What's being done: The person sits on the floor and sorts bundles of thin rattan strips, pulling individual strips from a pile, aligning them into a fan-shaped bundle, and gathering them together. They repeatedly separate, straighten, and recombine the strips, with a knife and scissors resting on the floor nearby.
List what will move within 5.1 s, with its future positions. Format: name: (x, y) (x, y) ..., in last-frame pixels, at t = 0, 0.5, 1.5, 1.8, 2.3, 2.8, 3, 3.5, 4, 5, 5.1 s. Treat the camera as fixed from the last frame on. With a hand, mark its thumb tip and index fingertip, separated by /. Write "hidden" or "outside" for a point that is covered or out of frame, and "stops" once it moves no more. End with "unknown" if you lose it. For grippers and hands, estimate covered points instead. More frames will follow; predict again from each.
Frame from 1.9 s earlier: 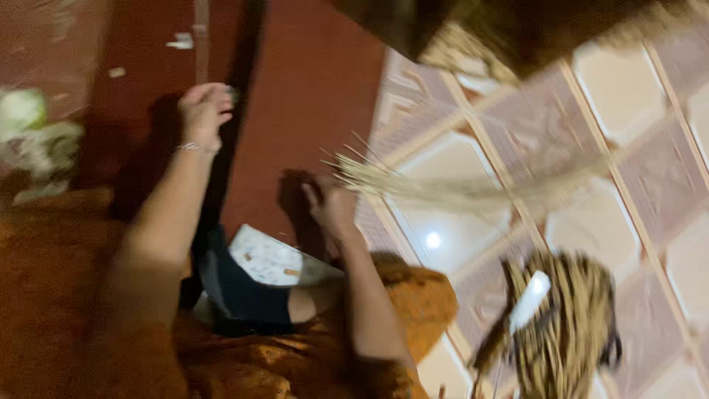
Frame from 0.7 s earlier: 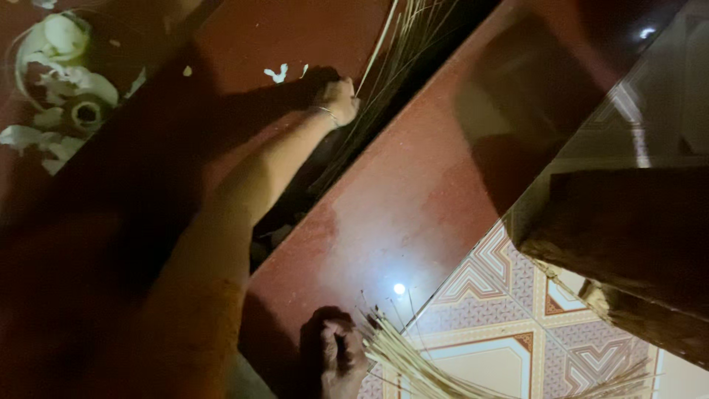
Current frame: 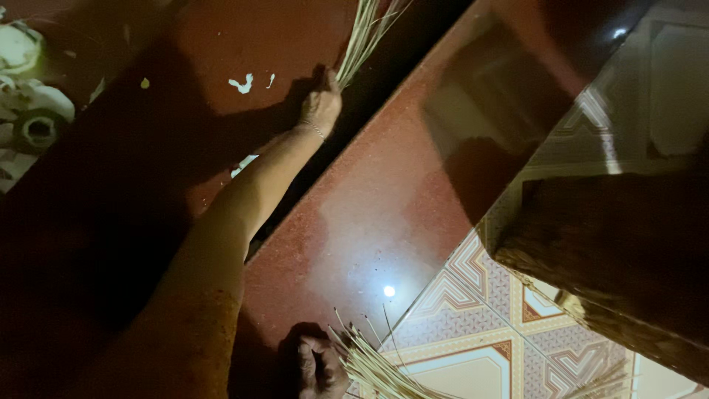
bundle of pale rattan strips: (361, 39) outside outside (571, 322) (633, 289) (352, 164) (343, 252) (347, 292) (378, 278) (493, 337) (503, 346)
single thin rattan strip: hidden hidden hidden hidden hidden hidden hidden (111, 166) (240, 169) (348, 171) (289, 108)
left hand: (335, 75)/(324, 59) (316, 38)/(322, 40) outside outside (402, 390)/(408, 348) (350, 295)/(359, 299) (359, 327)/(361, 314) (354, 340)/(357, 323) (367, 371)/(373, 331) (295, 196)/(299, 197) (229, 132)/(234, 131)
right hand: (306, 342)/(305, 338) (300, 334)/(304, 325) outside (289, 342)/(309, 335) (304, 301)/(312, 292) (284, 391)/(295, 357) (314, 397)/(305, 376) outside/(315, 375) (345, 388)/(333, 379) outside/(397, 389) outside/(407, 389)

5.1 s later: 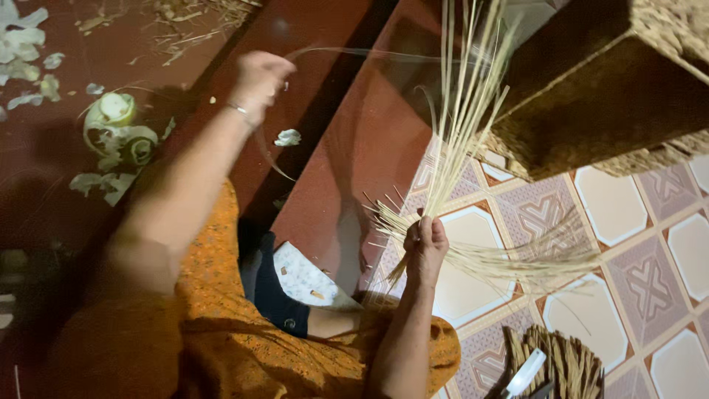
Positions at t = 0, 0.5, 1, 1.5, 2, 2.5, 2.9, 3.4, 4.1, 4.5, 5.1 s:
bundle of pale rattan strips: (454, 144) (441, 142) (405, 140) (404, 138) (418, 146) (424, 145) (428, 145) (400, 149) (398, 150) (420, 158) (432, 166)
single thin rattan strip: (316, 49) (157, 97) hidden hidden hidden hidden hidden hidden hidden hidden hidden
single thin rattan strip: hidden hidden hidden (376, 143) (352, 122) (270, 88) hidden hidden hidden hidden hidden
single thin rattan strip: hidden hidden hidden hidden hidden hidden hidden hidden (379, 169) (390, 150) (386, 165)
left hand: (290, 68)/(291, 69) (163, 68)/(122, 25) (373, 161)/(383, 141) (378, 175)/(388, 162) (330, 96)/(332, 105) (167, 18)/(179, 27) (148, 28)/(145, 24) (373, 188)/(374, 183) (377, 177)/(375, 181) (372, 166)/(371, 170) (371, 177)/(369, 179)
right hand: (426, 217)/(419, 212) (415, 214)/(409, 215) (394, 219)/(389, 225) (390, 220)/(382, 225) (402, 221)/(395, 227) (407, 220)/(402, 224) (410, 219)/(404, 221) (383, 220)/(384, 223) (385, 218)/(378, 224) (392, 217)/(384, 223) (383, 223)/(381, 225)

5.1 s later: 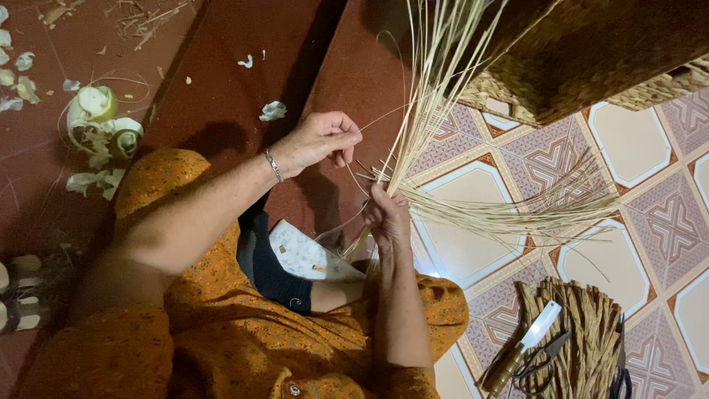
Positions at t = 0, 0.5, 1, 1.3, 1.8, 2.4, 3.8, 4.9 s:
bundle of pale rattan strips: (423, 116) (414, 115) (391, 109) (376, 106) (368, 106) (356, 97) (386, 125) (371, 115)
single thin rattan strip: (371, 122) (227, 83) hidden hidden hidden hidden hidden hidden
left hand: (356, 137)/(356, 140) (230, 42)/(228, 46) (218, 61)/(220, 59) (367, 130)/(367, 123) (338, 96)/(337, 106) (214, 34)/(204, 11) (326, 103)/(338, 88) (370, 183)/(370, 193)
right hand: (377, 186)/(375, 188) (379, 181)/(373, 181) (354, 184)/(353, 181) (343, 191)/(343, 188) (355, 184)/(339, 185) (345, 183)/(343, 180) (365, 181)/(360, 190) (354, 193)/(338, 192)

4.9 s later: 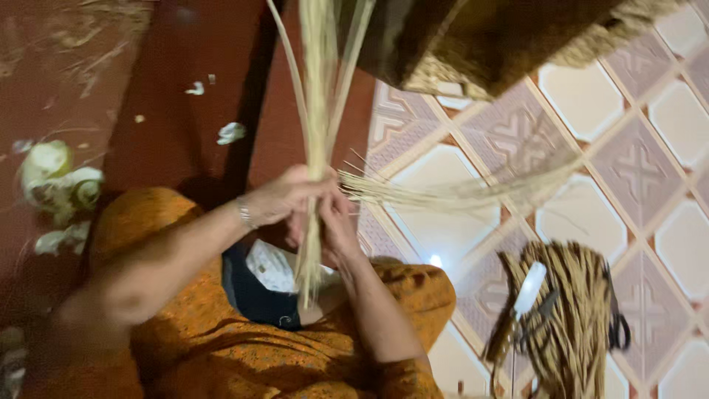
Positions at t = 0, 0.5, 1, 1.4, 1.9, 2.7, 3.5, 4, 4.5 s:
bundle of pale rattan strips: (318, 116) (243, 187) (234, 186) (248, 101) (228, 90) (161, 219) (200, 222) (221, 223) (236, 195)
dark iron scissors with thin loop handles: (535, 319) (535, 319) (531, 326) (484, 275) (397, 181) (280, 229) (304, 237) (319, 227) (319, 227)
left hand: (330, 182)/(334, 192) (262, 145)/(251, 162) (248, 143)/(235, 158) (282, 136)/(277, 136) (264, 138)/(261, 141) (206, 148)/(205, 148) unknown
right hand: (319, 195)/(303, 197) (435, 245)/(430, 237) (511, 341)/(527, 344) (562, 323)/(600, 355) (403, 176)/(384, 171) (264, 241)/(286, 222) (294, 229)/(298, 223) (219, 226)/(222, 201) (232, 226)/(238, 212)

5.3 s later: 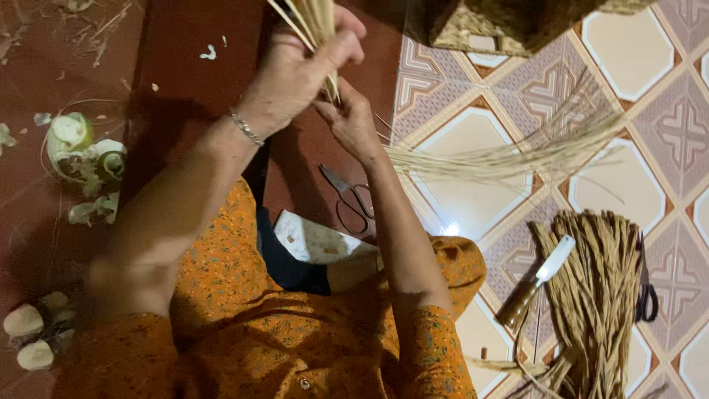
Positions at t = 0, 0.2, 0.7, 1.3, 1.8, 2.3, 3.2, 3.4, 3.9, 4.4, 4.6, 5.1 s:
bundle of pale rattan strips: (316, 22) (329, 35) (319, 32) (307, 50) (340, 39) (345, 42) (347, 47) (344, 49) (358, 47) (346, 58) (342, 52) (334, 59)
left hand: (350, 44)/(355, 37) (363, 70)/(360, 44) (345, 67)/(351, 61) (328, 57)/(340, 48) (322, 64)/(322, 53) (319, 66)/(322, 59) (332, 81)/(315, 71) (331, 76)/(321, 87) (231, 11)/(241, 26) (237, 32)/(209, 14) (338, 80)/(325, 54) (302, 48)/(297, 64)
right hand: (316, 105)/(317, 84) (314, 116)/(317, 99) (315, 114)/(315, 110) (350, 156)/(340, 159) (356, 149)/(356, 160) (359, 148)/(360, 156) (355, 147)/(358, 154) (355, 147)/(356, 153) (368, 141)/(367, 148) (359, 145)/(362, 153) (353, 149)/(357, 156) (349, 152)/(351, 157)

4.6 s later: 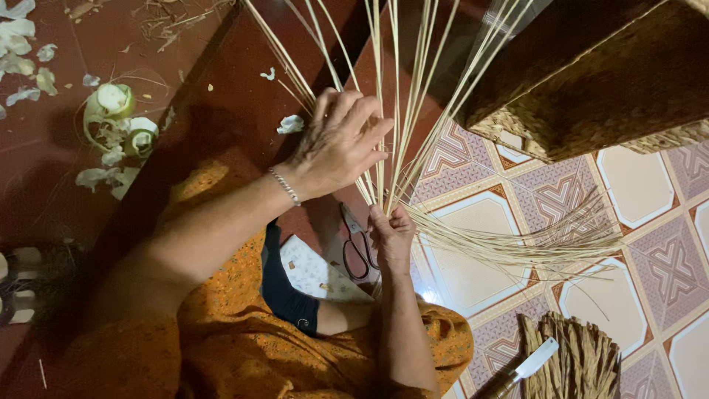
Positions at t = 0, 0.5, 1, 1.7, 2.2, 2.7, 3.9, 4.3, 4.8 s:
bundle of pale rattan strips: (393, 122) (385, 126) (380, 122) (379, 116) (391, 123) (396, 132) (393, 135) (422, 142) (432, 138)
single thin rattan strip: hidden hidden hidden hidden hidden hidden (371, 236) (355, 277) hidden
left hand: (388, 149)/(385, 126) (366, 113)/(356, 124) (249, 42)/(241, 41) (385, 161)/(376, 165) (381, 208)/(384, 215) (370, 237)/(373, 239) (350, 268)/(353, 269) (319, 332)/(316, 334) (155, 128)/(147, 105)
right hand: (376, 207)/(378, 214) (372, 208)/(372, 213) (371, 204)/(371, 211) (378, 205)/(369, 214) (386, 203)/(375, 211) (392, 201)/(377, 198) (385, 202)/(376, 204) (402, 195)/(392, 197) (405, 191)/(398, 189)

